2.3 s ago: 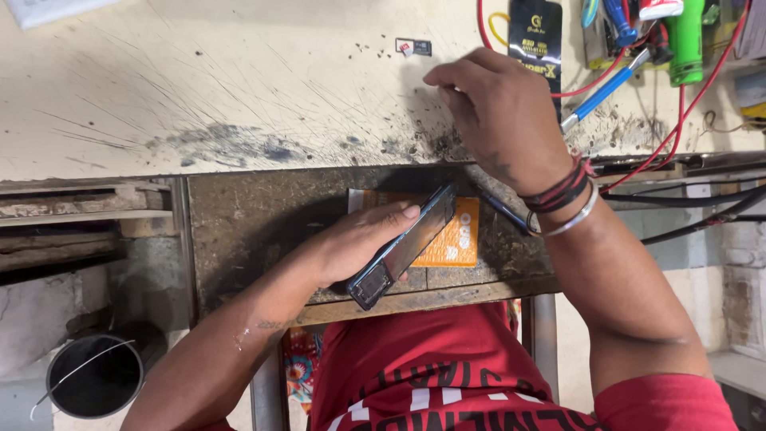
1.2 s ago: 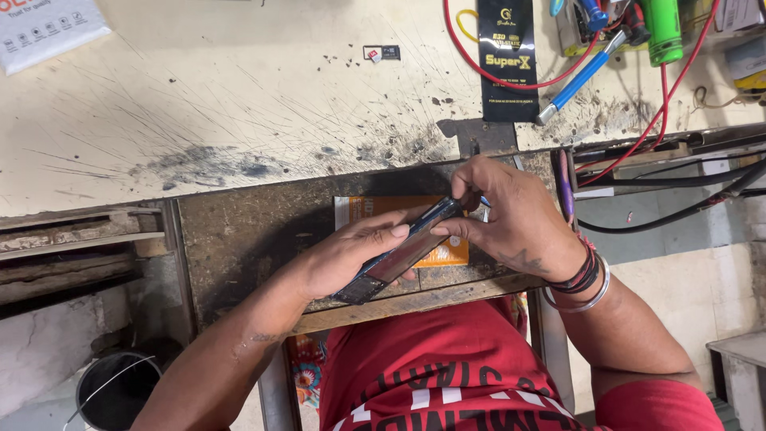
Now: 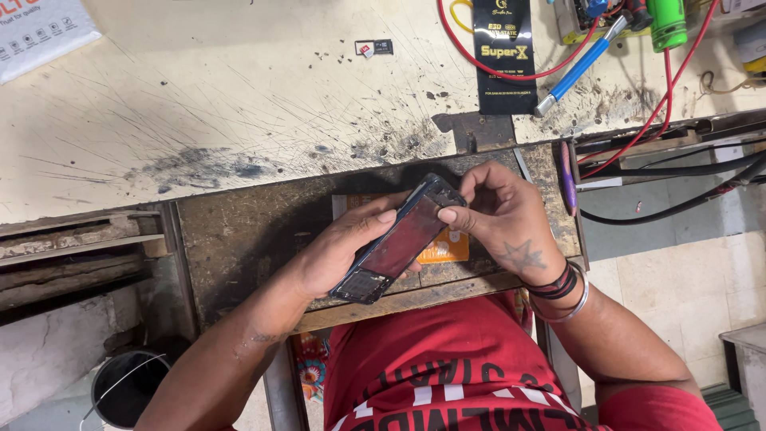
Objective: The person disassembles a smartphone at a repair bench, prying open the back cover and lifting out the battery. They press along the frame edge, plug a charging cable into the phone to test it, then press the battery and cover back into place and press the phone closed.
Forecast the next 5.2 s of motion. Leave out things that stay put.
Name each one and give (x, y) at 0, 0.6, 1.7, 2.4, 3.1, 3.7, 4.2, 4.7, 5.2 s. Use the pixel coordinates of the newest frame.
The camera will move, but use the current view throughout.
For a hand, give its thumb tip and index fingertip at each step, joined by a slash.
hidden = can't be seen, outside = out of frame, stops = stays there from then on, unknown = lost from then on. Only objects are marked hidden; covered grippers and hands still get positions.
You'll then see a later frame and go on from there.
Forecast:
smartphone body: (396, 237) (408, 229) (409, 226) (400, 225) (384, 223) (356, 219) (381, 216) (376, 214) (414, 200)
black phone back frame with silver panel: (400, 239) (413, 230) (412, 226) (403, 224) (388, 223) (405, 213) (505, 80) (489, 49) (489, 49)
white phone battery with yellow edges: hidden hidden hidden hidden hidden (353, 219) (382, 211) (377, 211) (405, 205)
black and silver motherboard cover plate: hidden hidden hidden hidden hidden hidden (398, 268) (399, 267) (470, 189)
left hand: (387, 212)/(420, 199) (383, 204)/(430, 212) (364, 215)/(414, 200) (355, 217)/(402, 203) (341, 221)/(405, 188) (332, 215)/(370, 194) (357, 210)/(391, 162) (357, 211)/(384, 159) (283, 216)/(370, 170)
right hand: (445, 214)/(463, 197) (445, 207)/(467, 178) (423, 238)/(442, 233) (418, 254)/(433, 244) (412, 278)/(427, 253) (426, 274)/(421, 256) (524, 111)/(529, 124) (495, 160)/(513, 146) (495, 174)/(479, 164)

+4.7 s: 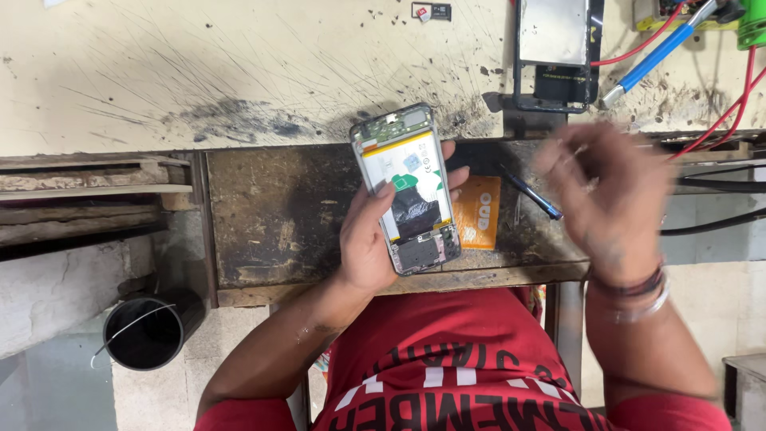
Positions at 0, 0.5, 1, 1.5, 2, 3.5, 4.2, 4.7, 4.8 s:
smartphone body: (406, 189) (446, 180) (450, 209) (457, 213) (451, 201) (446, 202) (450, 202) (451, 209) (450, 213)
white phone battery with yellow edges: (407, 187) (436, 184) (444, 222) (449, 229) (444, 218) (443, 218) (445, 218) (444, 226) (443, 230)
black and silver motherboard cover plate: (423, 245) (509, 175) (486, 174) (551, 135) (576, 24) stops
left hand: (388, 183)/(420, 134) (315, 179)/(406, 143) (411, 204)/(464, 201) (422, 208)/(463, 203) (415, 205)/(453, 186) (422, 214)/(449, 186) (429, 217)/(452, 184) (419, 225)/(447, 196) (418, 226)/(448, 202)
right hand: (537, 147)/(558, 134) (533, 163)/(517, 151) (471, 232)/(492, 176) (583, 123)/(590, 126) (505, 170)/(517, 157) (477, 179)/(488, 170) (475, 185)/(481, 177) (484, 208)/(477, 191) (485, 209)/(476, 196)

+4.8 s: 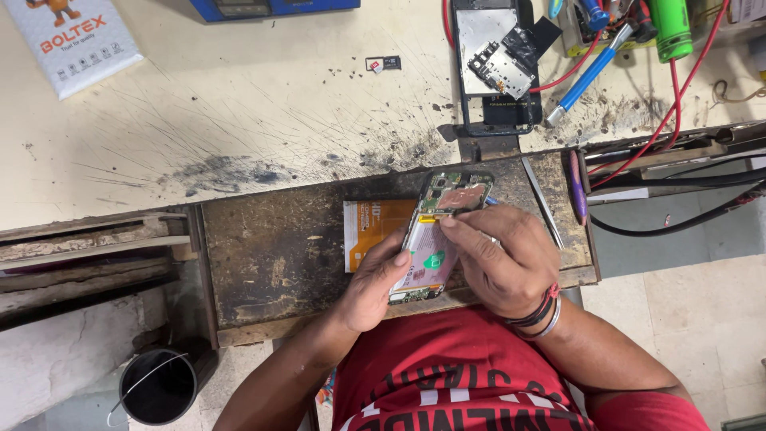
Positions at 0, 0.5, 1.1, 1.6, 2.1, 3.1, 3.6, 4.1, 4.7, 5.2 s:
smartphone body: (434, 237) (431, 241) (431, 247) (430, 245) (430, 236) (428, 232) (426, 228) (423, 225) (409, 220) (379, 222)
white phone battery with yellow edges: (430, 254) (424, 259) (426, 264) (425, 262) (426, 252) (424, 248) (421, 246) (422, 239) (445, 259) (457, 243)
left hand: (405, 253)/(433, 227) (393, 256)/(426, 231) (398, 265)/(429, 232) (401, 261)/(429, 228) (405, 252)/(428, 220) (413, 248)/(432, 214) (397, 240)/(424, 210) (400, 238)/(421, 201) (382, 230)/(414, 197) (369, 255)/(384, 206)
right hand: (462, 230)/(448, 220) (460, 244)/(442, 229) (463, 249)/(444, 238) (456, 248)/(447, 236) (451, 233)/(442, 212) (449, 242)/(435, 204) (440, 238)/(442, 210) (424, 256)/(436, 205) (457, 265)/(467, 241) (459, 224)/(457, 204)

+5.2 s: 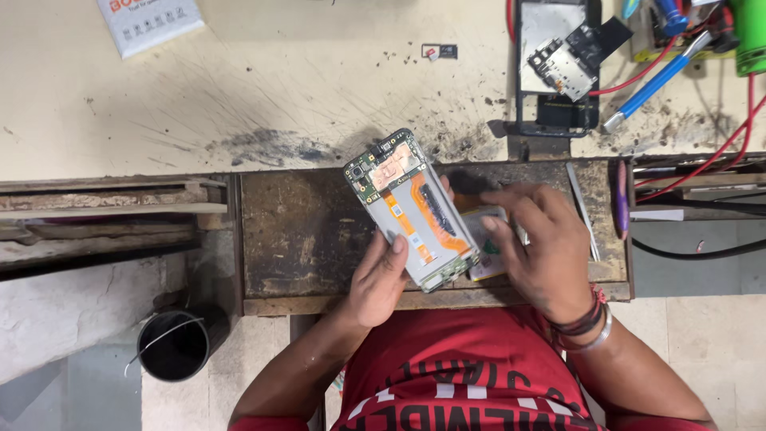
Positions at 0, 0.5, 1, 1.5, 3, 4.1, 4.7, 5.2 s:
smartphone body: (412, 211) (444, 228) (453, 234) (462, 232) (460, 233) (461, 226) stops
white phone battery with yellow edges: (488, 239) (487, 267) (487, 267) (487, 267) hidden hidden hidden hidden
left hand: (399, 241)/(417, 195) (397, 234)/(431, 236) (430, 243)/(452, 244) (420, 234)/(449, 239) (409, 236)/(437, 230) (422, 235)/(445, 227) (421, 231)/(445, 230) (426, 231)/(447, 216)
right hand: (491, 221)/(492, 200) (496, 213)/(498, 190) (467, 265)/(451, 250) (474, 255)/(488, 242) (473, 263)/(490, 229) (464, 245)/(475, 241) (463, 252)/(463, 238) (472, 250)/(452, 228)

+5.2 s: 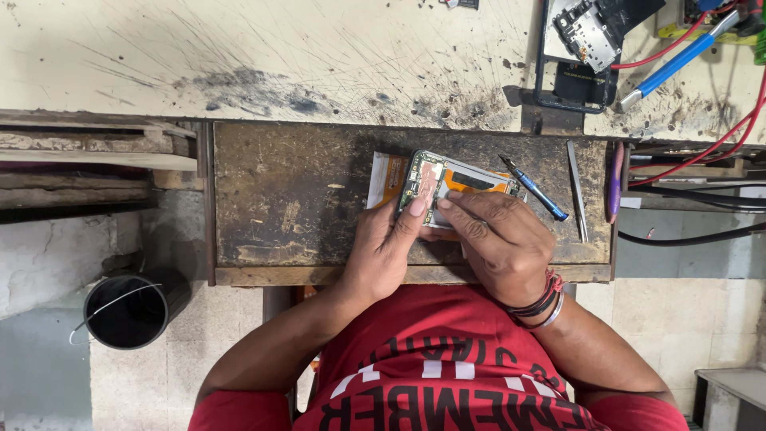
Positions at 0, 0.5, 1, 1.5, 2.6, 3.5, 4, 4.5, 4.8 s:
smartphone body: (456, 196) (459, 197) (460, 197) (461, 198) (459, 196) (462, 206) (473, 207) (450, 214) (446, 211)
white phone battery with yellow edges: hidden hidden hidden hidden hidden hidden hidden (574, 201) (493, 229)
left hand: (417, 203)/(438, 188) (422, 204)/(438, 197) (423, 204)/(442, 199) (427, 204)/(443, 204) (416, 205)/(435, 190) (397, 193)/(437, 201) (435, 197)/(450, 191) (416, 199)/(431, 199) (420, 201)/(436, 204)
right hand: (462, 226)/(446, 201) (463, 224)/(447, 202) (463, 225)/(444, 203) (462, 217)/(449, 200) (462, 238)/(439, 199) (516, 248)/(525, 196) (526, 230)/(540, 182) (597, 219)/(587, 200) (527, 240)/(516, 215)

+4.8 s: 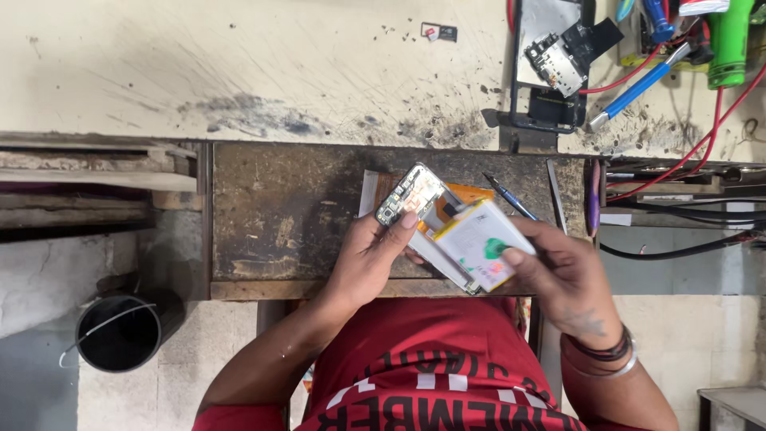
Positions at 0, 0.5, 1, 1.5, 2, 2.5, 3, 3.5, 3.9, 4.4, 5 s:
smartphone body: (437, 227) (441, 226) (443, 237) (442, 243) (442, 243) (440, 246) (439, 242) (440, 243) (439, 247) (438, 242) (459, 256)
white phone battery with yellow edges: (482, 244) (460, 240) (458, 250) (454, 258) (447, 258) (443, 262) (442, 258) (442, 259) (444, 264) (451, 257) (474, 270)
left hand: (411, 218)/(427, 221) (428, 245)/(435, 224) (434, 252)/(441, 225) (418, 229)/(431, 234) (422, 230)/(429, 234) (420, 231)/(428, 225) (421, 223)/(429, 226) (424, 224)/(427, 232) (423, 224)/(427, 236) (415, 221)/(426, 226) (413, 263)/(430, 204)
right hand: (515, 255)/(504, 231) (474, 244)/(489, 224) (469, 253)/(480, 217) (471, 262)/(480, 231) (452, 269)/(441, 221) (451, 274)/(437, 223) (449, 270)/(443, 214) (447, 270)/(438, 218) (448, 272)/(437, 223) (454, 258)/(471, 203) (486, 258)/(465, 244)

